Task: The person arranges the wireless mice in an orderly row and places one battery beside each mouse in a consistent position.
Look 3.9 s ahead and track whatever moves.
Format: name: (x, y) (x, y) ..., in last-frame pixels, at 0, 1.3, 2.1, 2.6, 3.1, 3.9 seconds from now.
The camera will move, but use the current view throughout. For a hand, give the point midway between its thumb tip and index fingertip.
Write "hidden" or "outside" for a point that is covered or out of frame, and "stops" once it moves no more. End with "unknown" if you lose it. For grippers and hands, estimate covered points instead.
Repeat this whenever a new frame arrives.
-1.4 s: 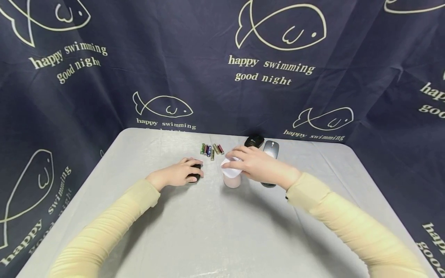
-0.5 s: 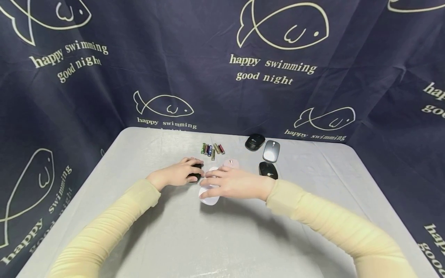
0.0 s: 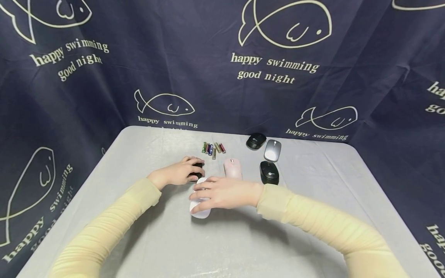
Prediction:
white wireless mouse: (202, 198) (188, 209) stops
right hand: (204, 207) (191, 219) (190, 220) (191, 219) (196, 218) (216, 194)

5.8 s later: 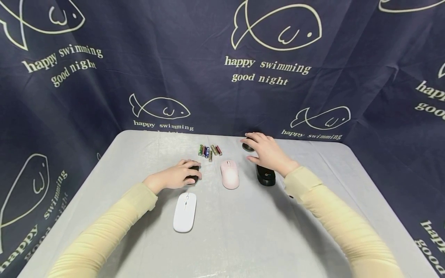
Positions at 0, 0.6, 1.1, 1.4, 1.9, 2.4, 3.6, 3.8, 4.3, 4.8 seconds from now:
right hand: (248, 149) (256, 146) (263, 143) (266, 142) (264, 146) (264, 150) (264, 149) (264, 149) (267, 147) (268, 145)

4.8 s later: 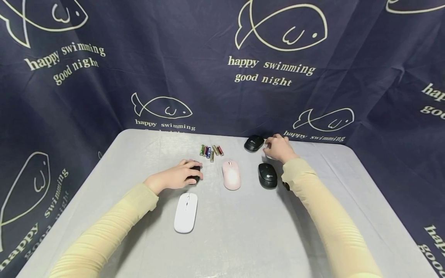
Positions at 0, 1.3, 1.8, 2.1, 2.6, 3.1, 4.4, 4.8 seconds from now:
silver wireless mouse: (271, 148) (269, 150) (266, 152) (264, 155) (259, 161) (256, 168) (244, 192) (238, 200)
right hand: (270, 146) (265, 148) (261, 150) (258, 153) (253, 159) (251, 167) (238, 194) (233, 202)

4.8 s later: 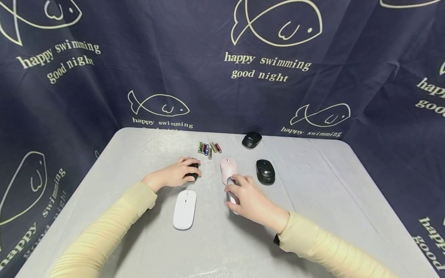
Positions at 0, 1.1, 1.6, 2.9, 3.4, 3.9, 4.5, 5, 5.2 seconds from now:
silver wireless mouse: (236, 196) (231, 206) stops
right hand: (231, 199) (224, 210) (223, 210) (223, 211) (225, 199) (232, 184) (238, 167) (240, 158) (241, 155)

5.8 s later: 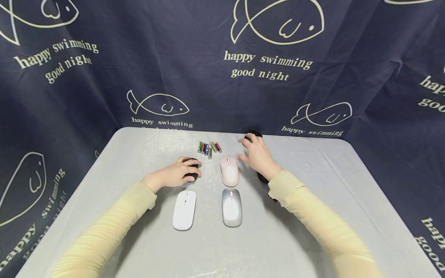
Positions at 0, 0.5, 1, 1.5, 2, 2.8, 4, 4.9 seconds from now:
right hand: (243, 148) (246, 143) (249, 140) (247, 138) (246, 141) (246, 142) (251, 147) (250, 145)

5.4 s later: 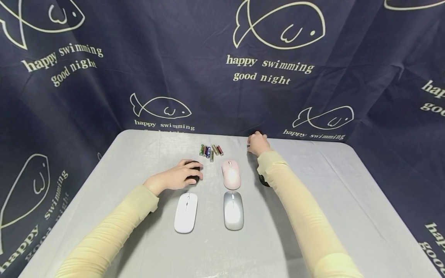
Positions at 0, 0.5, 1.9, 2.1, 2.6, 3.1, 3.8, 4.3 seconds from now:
black wireless mouse: (255, 141) (257, 139) (264, 135) (264, 135) (265, 138) (268, 144) (271, 153) (275, 166)
right hand: (253, 146) (255, 144) (262, 138) (262, 139) (263, 142) (266, 148) (269, 158) (271, 171)

